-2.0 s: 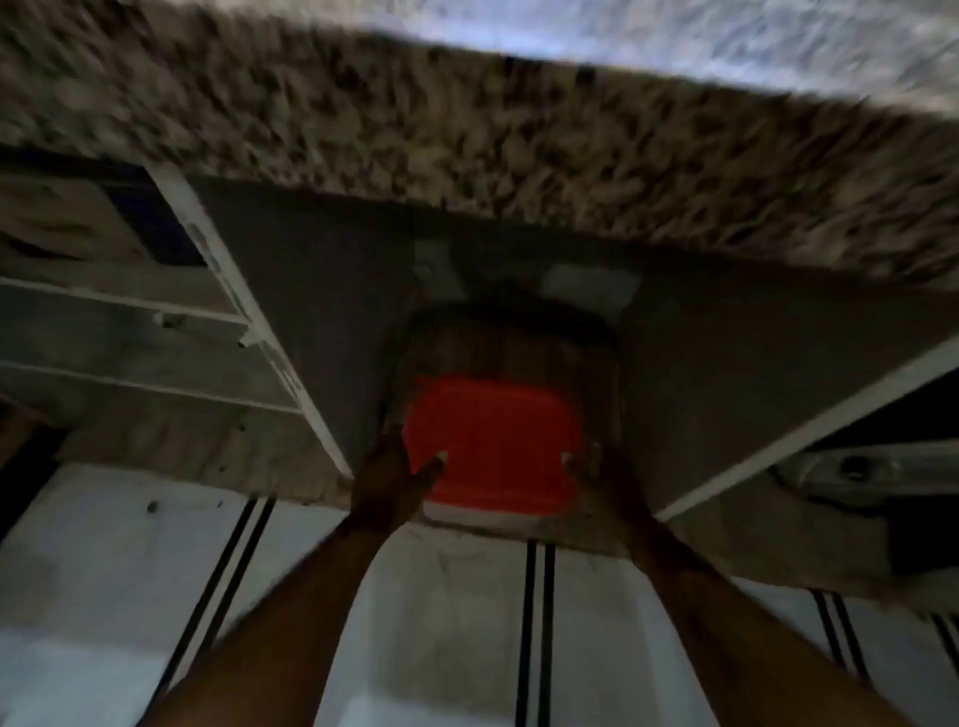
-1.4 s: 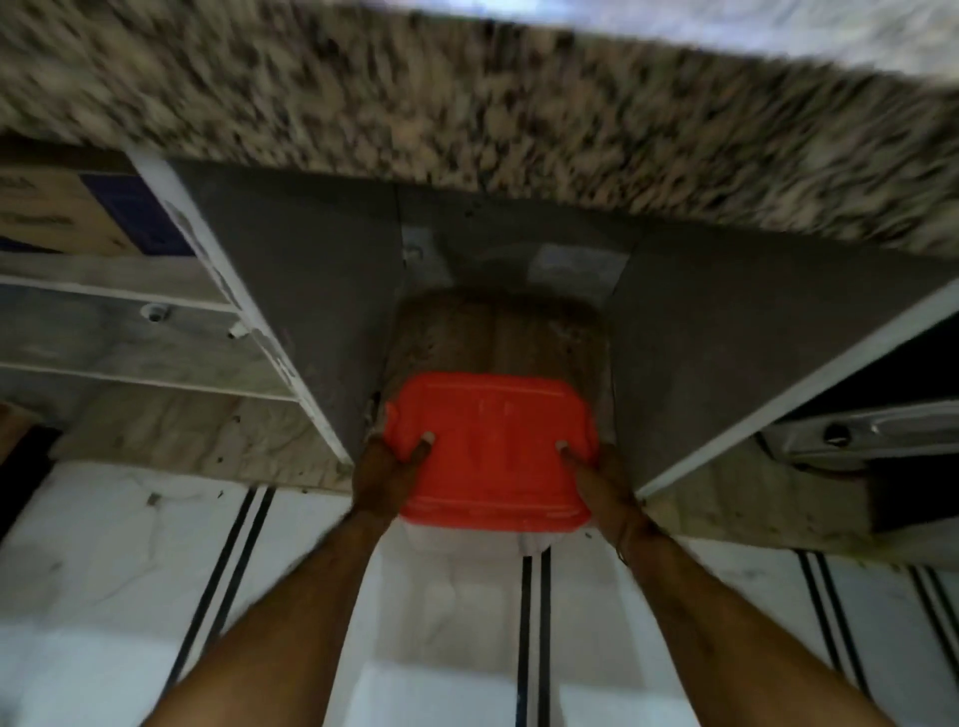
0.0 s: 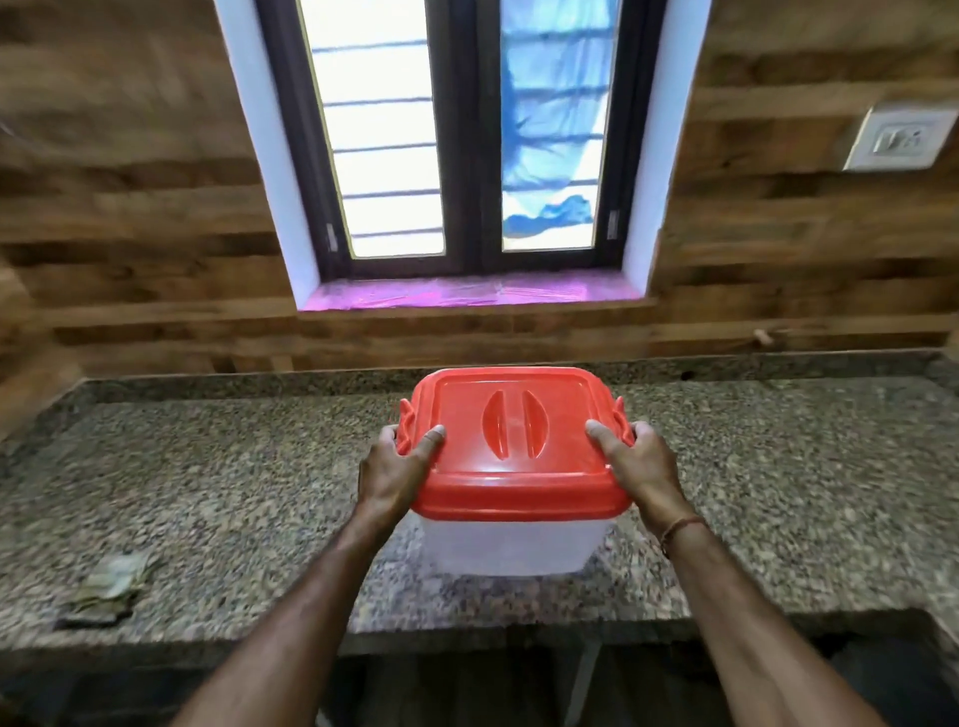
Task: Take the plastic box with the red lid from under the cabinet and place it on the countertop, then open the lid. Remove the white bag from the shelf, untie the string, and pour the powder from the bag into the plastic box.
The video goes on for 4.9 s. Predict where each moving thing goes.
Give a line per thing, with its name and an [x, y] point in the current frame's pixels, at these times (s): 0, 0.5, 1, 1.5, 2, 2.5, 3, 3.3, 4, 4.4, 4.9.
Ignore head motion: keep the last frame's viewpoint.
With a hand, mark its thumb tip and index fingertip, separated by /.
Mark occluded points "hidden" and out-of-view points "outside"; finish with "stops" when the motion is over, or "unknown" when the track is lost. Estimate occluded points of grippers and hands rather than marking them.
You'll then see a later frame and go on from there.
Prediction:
translucent plastic box: [515, 513] [519, 469] [508, 443] stops
red plastic lid: [515, 438] [512, 422] [510, 423] [513, 420] [507, 410] [600, 351] [703, 439] [665, 476] [652, 477] stops
left hand: [443, 420]/[415, 426] [443, 384]/[436, 425] [427, 386]/[422, 403] [446, 394]/[438, 405] [450, 383]/[422, 387] [519, 338]/[502, 346] [613, 400]/[587, 373] [611, 405]/[582, 373] [578, 375]/[540, 354] [348, 351]/[317, 337] outside
right hand: [589, 417]/[606, 430] [578, 393]/[588, 413] [579, 377]/[576, 416] [592, 376]/[584, 398] [565, 378]/[581, 383] [660, 353]/[677, 351] [756, 432]/[768, 430] [713, 466]/[725, 466] [655, 379]/[660, 371] [431, 301]/[438, 299] [101, 181]/[117, 177]

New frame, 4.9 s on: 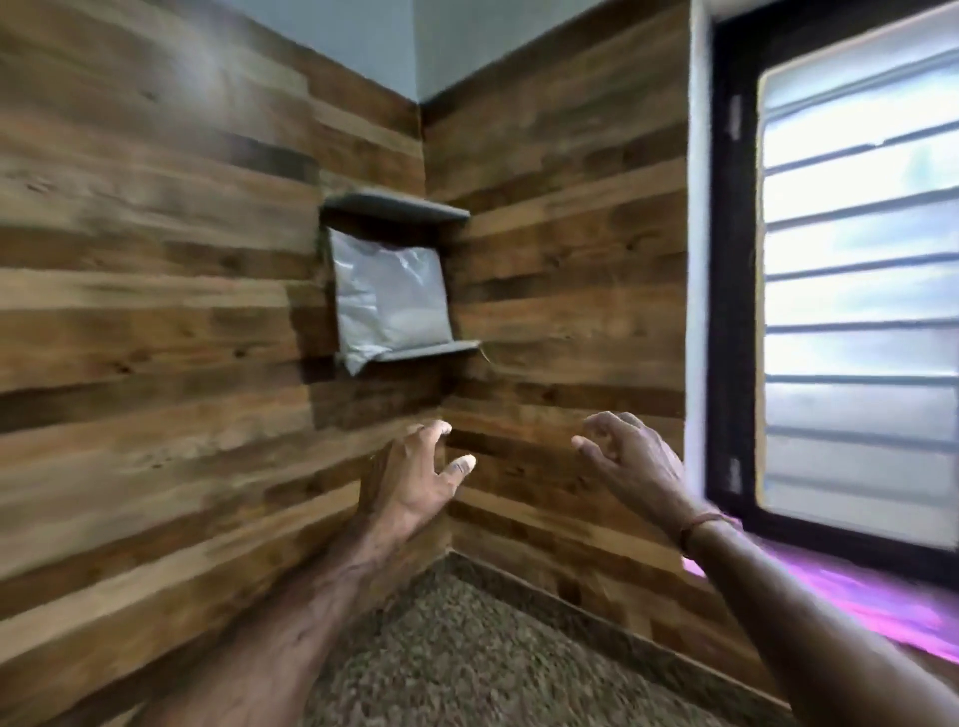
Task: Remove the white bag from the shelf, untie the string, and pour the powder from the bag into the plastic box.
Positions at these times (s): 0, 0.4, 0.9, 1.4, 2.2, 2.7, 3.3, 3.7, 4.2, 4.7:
white plastic bag: [390, 300] [390, 300] [392, 322] [395, 323] [490, 446] outside outside outside outside outside
left hand: [478, 461]/[454, 433] [394, 319]/[373, 295] [374, 249]/[356, 238] [356, 244]/[346, 246] [431, 357]/[406, 366] outside outside outside outside outside
right hand: [573, 442]/[581, 432] [452, 321]/[463, 309] [408, 262]/[409, 244] [412, 261]/[414, 257] [533, 369]/[550, 372] [701, 717]/[730, 715] outside outside outside outside

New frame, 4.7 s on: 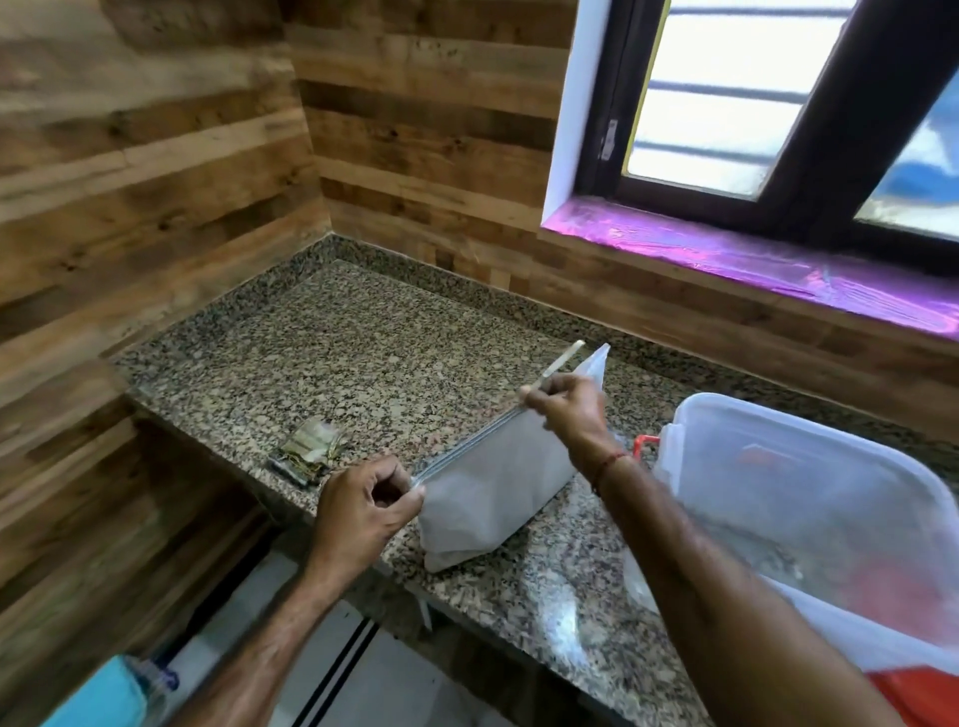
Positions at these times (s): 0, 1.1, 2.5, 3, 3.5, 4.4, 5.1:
white plastic bag: [502, 480] [518, 455] [528, 471] [529, 489] [511, 486] [773, 374] [815, 447]
left hand: [419, 488]/[403, 502] [413, 435]/[428, 484] [476, 509]/[460, 512] [474, 537]/[462, 492] [448, 509]/[460, 472] [736, 411]/[646, 329] [767, 450]/[723, 369]
right hand: [517, 389]/[531, 401] [590, 340]/[606, 359] [602, 376]/[611, 372] [544, 409]/[577, 408] [556, 425]/[572, 427] [907, 315]/[927, 342] [947, 458]/[916, 445]

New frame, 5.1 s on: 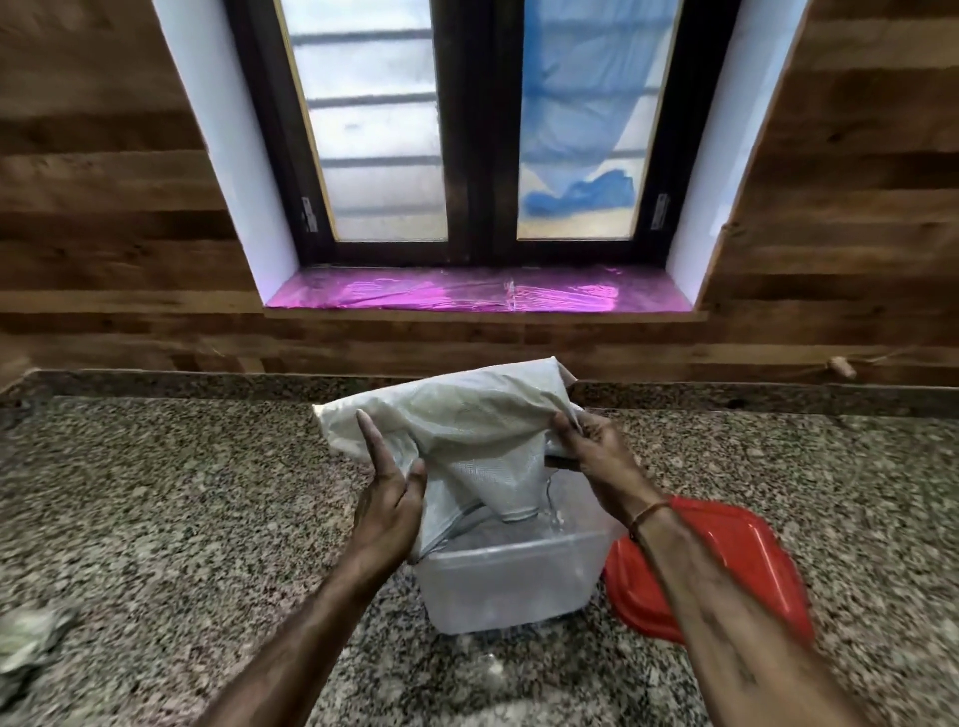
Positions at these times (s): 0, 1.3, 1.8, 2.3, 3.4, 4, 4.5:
white plastic bag: [465, 442] [489, 446] [491, 446] [490, 447] [499, 473] [481, 452] [488, 454]
left hand: [426, 460]/[364, 407] [437, 454]/[387, 424] [432, 469]/[390, 419] [421, 460]/[407, 406] [433, 410]/[431, 417] [386, 425]/[381, 428] [398, 402]/[392, 407]
right hand: [554, 414]/[538, 411] [562, 416]/[570, 391] [577, 397]/[582, 370] [573, 409]/[598, 364] [559, 419]/[580, 419] [588, 390]/[592, 394] [588, 379]/[589, 389]

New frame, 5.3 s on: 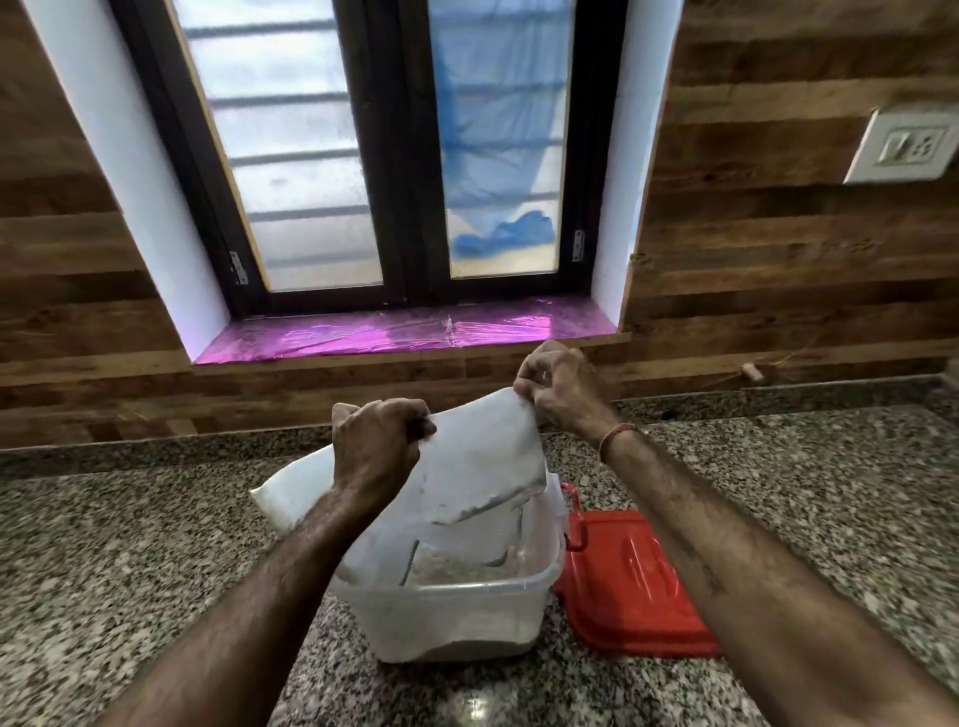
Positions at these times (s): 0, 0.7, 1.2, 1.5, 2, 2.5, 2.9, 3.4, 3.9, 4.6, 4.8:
white plastic bag: [435, 483] [420, 473] [415, 466] [417, 468] [427, 466] [426, 460] [427, 460] [421, 459] [425, 471] [426, 474] [407, 481]
left hand: [410, 432]/[423, 437] [392, 410]/[401, 412] [443, 374]/[431, 378] [436, 372]/[426, 382] [476, 340]/[460, 348] [460, 334]/[452, 352] [453, 358]/[445, 367] [441, 366]/[434, 376] [445, 364]/[439, 378] [459, 376]/[453, 390] [451, 385]/[441, 401]
right hand: [514, 385]/[518, 390] [493, 406]/[495, 418] [510, 438]/[497, 436] [514, 463]/[520, 461] [514, 467]/[528, 467] [504, 451]/[513, 451] [502, 397]/[503, 394] [518, 418]/[509, 410] [482, 396]/[481, 355] [490, 399]/[497, 357] [521, 423]/[514, 424]

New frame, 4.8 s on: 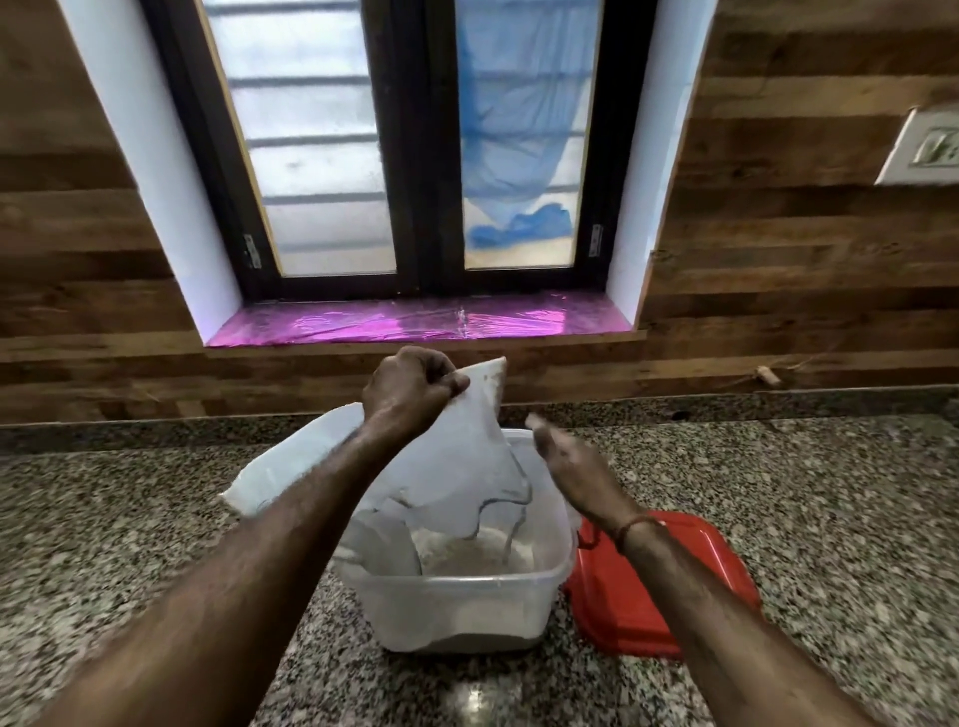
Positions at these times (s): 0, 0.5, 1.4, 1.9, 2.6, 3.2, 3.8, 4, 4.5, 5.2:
white plastic bag: [420, 472] [438, 468] [447, 430] [473, 426] [467, 418] [481, 420] [478, 423] [475, 427] [493, 432] [410, 417]
left hand: [467, 376]/[456, 392] [468, 399]/[452, 399] [377, 407]/[348, 391] [384, 463]/[345, 454] [376, 462]/[384, 478] [395, 485]/[410, 489] [411, 464]/[401, 480] [431, 430]/[383, 449] [450, 395]/[383, 374] [335, 319]/[330, 316]
right hand: [538, 418]/[527, 419] [539, 385]/[551, 398] [479, 364]/[495, 374] [462, 356]/[485, 368] [470, 353]/[485, 355] [495, 347]/[496, 340] [501, 347]/[500, 345] [501, 350]/[498, 351] [484, 349]/[494, 345] [511, 383]/[528, 369]

